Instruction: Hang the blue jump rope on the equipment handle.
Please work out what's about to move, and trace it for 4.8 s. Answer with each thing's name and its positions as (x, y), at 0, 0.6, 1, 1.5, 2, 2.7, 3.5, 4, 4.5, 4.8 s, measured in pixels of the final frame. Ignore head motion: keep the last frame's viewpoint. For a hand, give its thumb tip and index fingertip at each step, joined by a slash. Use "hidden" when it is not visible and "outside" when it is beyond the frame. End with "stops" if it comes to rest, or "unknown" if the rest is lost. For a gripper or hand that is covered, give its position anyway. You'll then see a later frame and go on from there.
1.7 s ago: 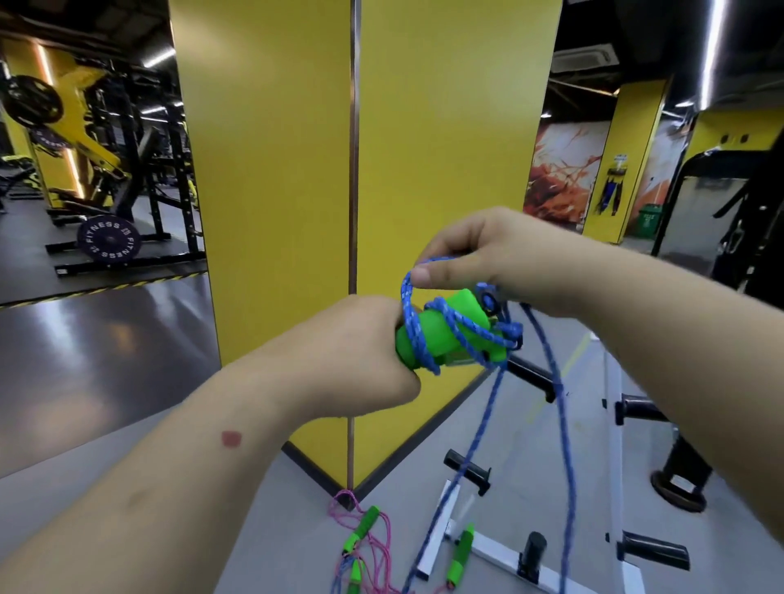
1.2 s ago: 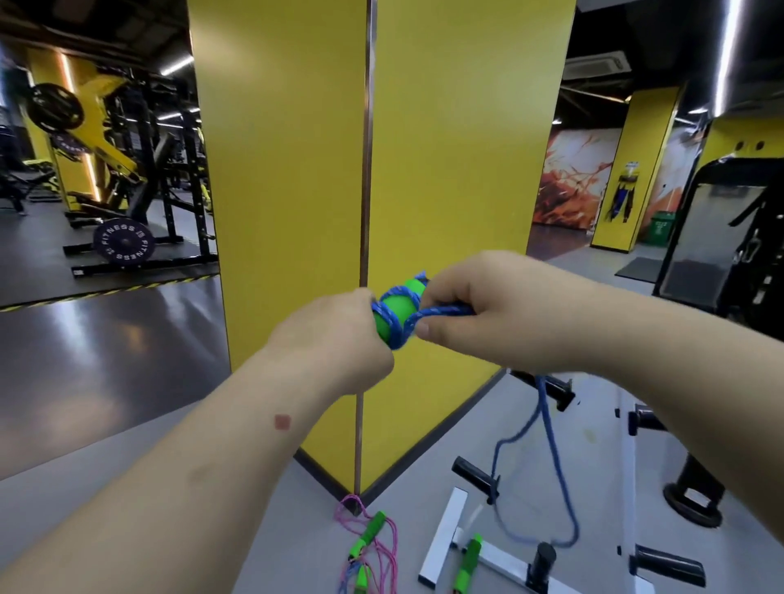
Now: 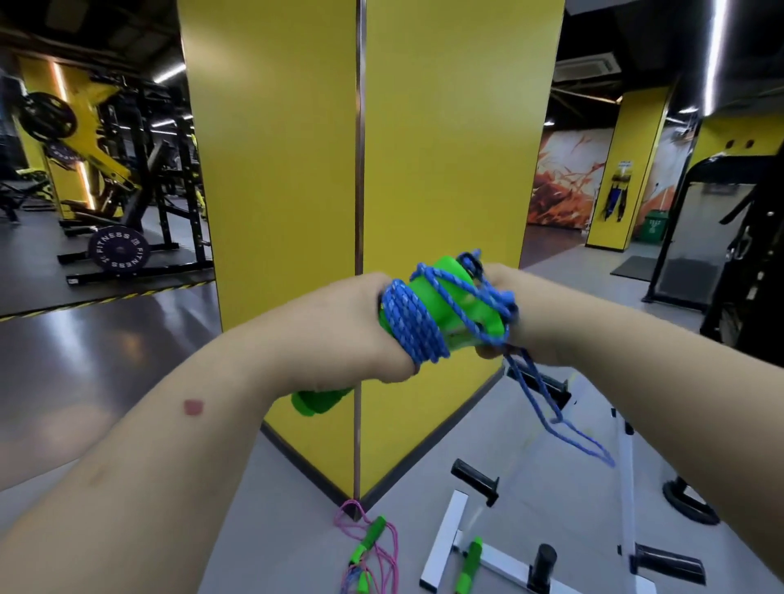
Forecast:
blue jump rope with green handles: (413, 323) (430, 374) (399, 289) (333, 261) (323, 249) (313, 235) (314, 241) (329, 245) (338, 236) (380, 275)
left hand: (416, 367)/(411, 331) (403, 397)/(408, 370) (415, 329)/(386, 275) (360, 267)/(363, 272) (348, 244)/(359, 249) (339, 237)/(347, 236) (342, 242)/(358, 250) (353, 241)/(374, 253) (375, 243)/(337, 241) (418, 294)/(368, 264)
right hand: (452, 317)/(456, 334) (418, 314)/(432, 304) (418, 324)/(425, 365) (406, 348)/(442, 371) (382, 345)/(378, 387) (413, 310)/(408, 326) (418, 328)/(411, 331) (397, 357)/(429, 356) (419, 291)/(419, 299) (458, 266)/(469, 266)

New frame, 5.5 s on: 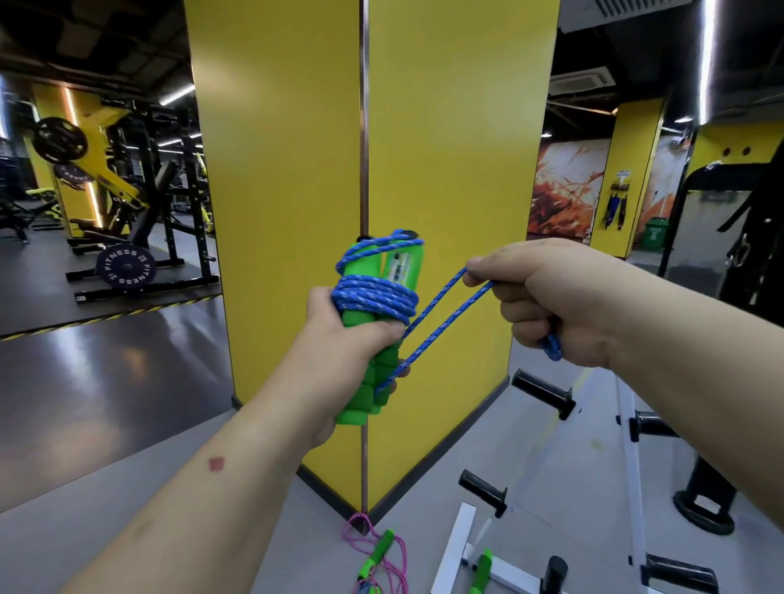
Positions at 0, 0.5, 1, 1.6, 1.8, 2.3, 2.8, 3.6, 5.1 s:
blue jump rope with green handles: (375, 309) (383, 340) (412, 370) (406, 366) (389, 334) (351, 316) (373, 364) (408, 414) (465, 418)
left hand: (402, 325)/(367, 305) (403, 363)/(379, 339) (420, 407)/(423, 358) (417, 405)/(426, 345) (403, 363)/(419, 333) (364, 309)/(389, 308) (391, 365)/(403, 381) (396, 417)/(412, 391) (492, 445)/(469, 422)
right hand: (466, 267)/(466, 283) (441, 310)/(437, 310) (461, 290)/(500, 294) (469, 298)/(505, 303) (439, 318)/(479, 326) (404, 335)/(434, 344) (394, 311)/(392, 330) (426, 355)/(391, 376) (469, 360)/(449, 365)

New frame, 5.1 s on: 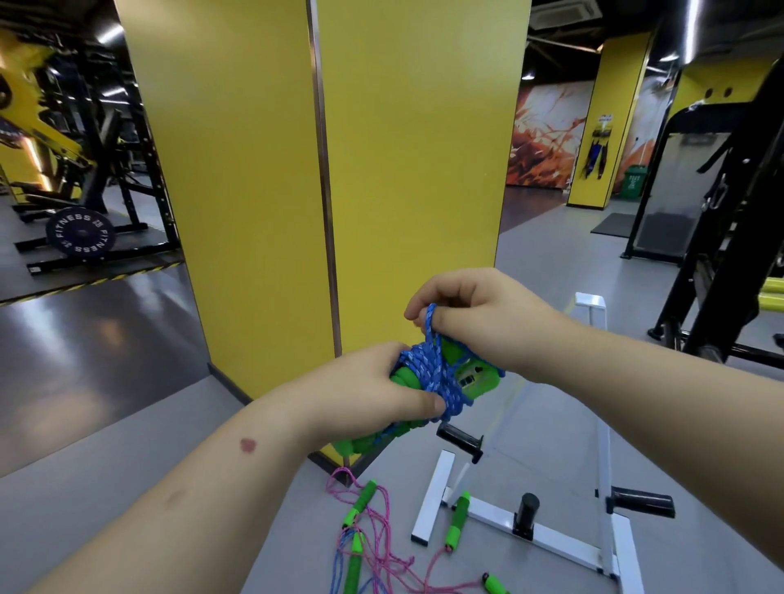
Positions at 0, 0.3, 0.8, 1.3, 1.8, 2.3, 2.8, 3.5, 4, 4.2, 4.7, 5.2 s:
blue jump rope with green handles: (426, 377) (398, 346) (379, 326) (393, 340) (375, 340) (356, 324) (314, 284) (380, 374) (404, 393) (406, 394) (439, 354) (457, 357)
left hand: (454, 405)/(432, 380) (422, 365)/(405, 351) (400, 344)/(367, 325) (420, 374)/(396, 337) (389, 369)/(395, 333) (373, 348)/(385, 329) (314, 253)/(363, 272) (380, 351)/(409, 366) (444, 372)/(439, 333) (456, 379)/(418, 322) (467, 357)/(439, 344) (480, 356)/(456, 350)
right hand: (430, 313)/(407, 320) (421, 280)/(417, 290) (461, 273)/(408, 245) (481, 260)/(418, 224) (440, 289)/(405, 275) (469, 305)/(406, 260) (465, 307)/(372, 275) (436, 317)/(374, 314) (425, 341)/(382, 329) (419, 346)/(391, 328) (457, 340)/(438, 336) (464, 338)/(464, 342)

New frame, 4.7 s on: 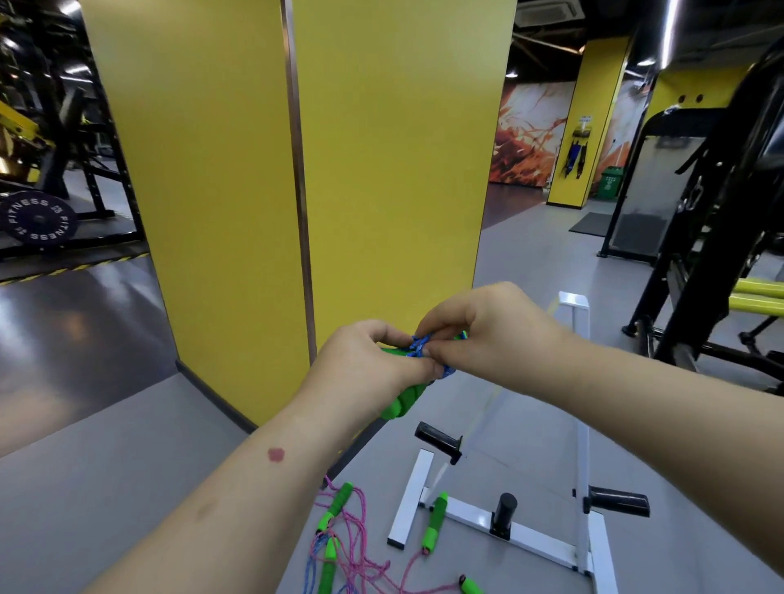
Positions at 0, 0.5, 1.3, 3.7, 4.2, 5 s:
blue jump rope with green handles: (416, 361) (437, 360) (467, 347) (481, 357) (487, 356) (491, 359)
left hand: (448, 364)/(417, 350) (461, 359)/(436, 352) (477, 339)/(466, 347) (482, 348)/(484, 358) (510, 354)/(481, 361) (516, 391)/(508, 370)
right hand: (437, 345)/(417, 340) (444, 341)/(445, 344) (469, 325)/(474, 330) (491, 318)/(494, 318) (499, 325)/(500, 327) (507, 334)/(496, 328)

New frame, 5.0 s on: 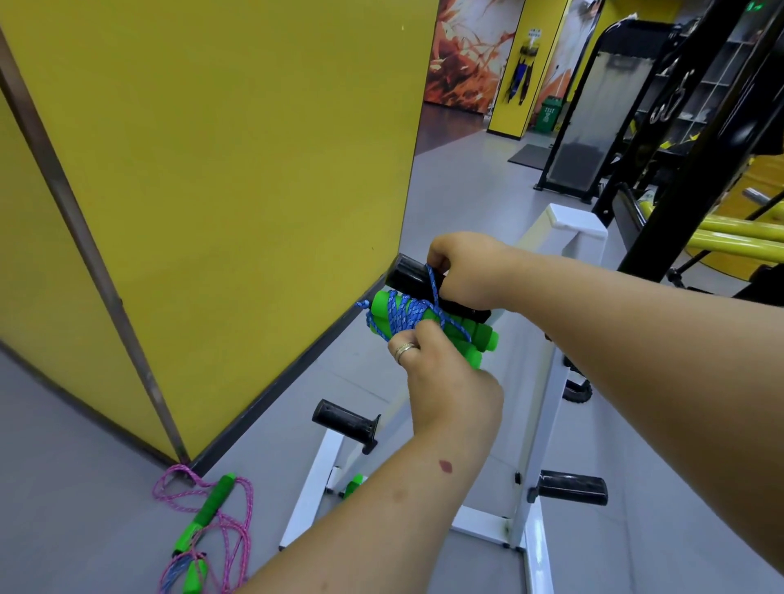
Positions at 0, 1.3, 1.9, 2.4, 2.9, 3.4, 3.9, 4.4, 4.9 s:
blue jump rope with green handles: (419, 321) (474, 322) (494, 305) (482, 301) (467, 319) (453, 323) (438, 333) (444, 331) (428, 359)
left hand: (459, 378)/(448, 341) (490, 344)/(479, 303) (567, 339)/(514, 274) (551, 328)/(484, 260) (507, 373)/(468, 292) (475, 369)/(452, 315) (451, 358)/(433, 334) (460, 358)/(442, 335) (444, 366)/(429, 358)
right hand: (449, 278)/(431, 266) (459, 260)/(463, 270) (448, 260)/(456, 269) (441, 249)/(438, 261) (441, 268)/(428, 268) (420, 287)/(429, 270) (424, 278)/(436, 279) (449, 259)/(444, 266) (455, 266)/(440, 274)

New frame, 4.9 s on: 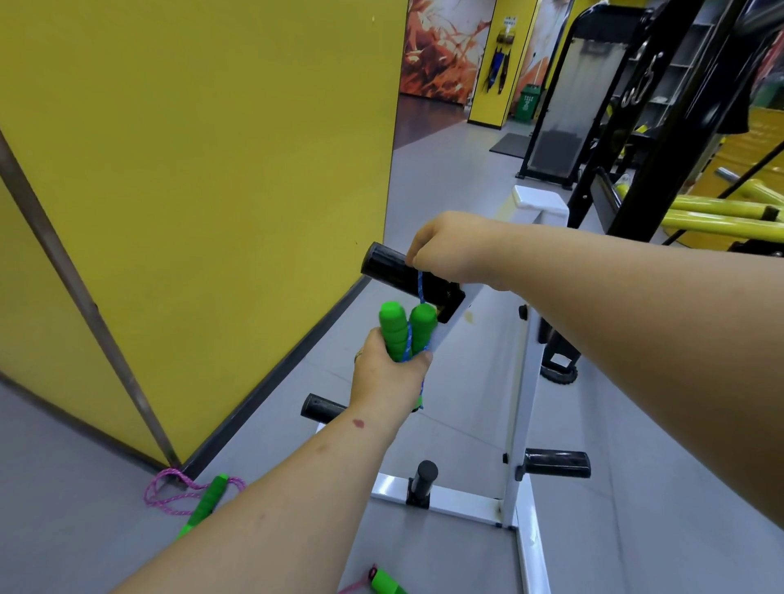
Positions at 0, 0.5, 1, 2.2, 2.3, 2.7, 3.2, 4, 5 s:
blue jump rope with green handles: (408, 345) (409, 352) (420, 347) (387, 375) (387, 375) (378, 380) (396, 384) (258, 324) hidden
left hand: (424, 352)/(410, 345) (417, 368)/(410, 352) (399, 370)/(399, 344) (399, 368)/(383, 353) (395, 366)/(377, 353) (377, 364)/(366, 359) (402, 361)/(396, 356) (267, 285)/(251, 276) unknown
right hand: (428, 252)/(415, 261) (427, 261)/(404, 258) (438, 268)/(407, 259) (442, 264)/(409, 255) (444, 265)/(409, 255) (444, 266)/(408, 254) (427, 267)/(415, 261) (297, 218)/(278, 185) unknown

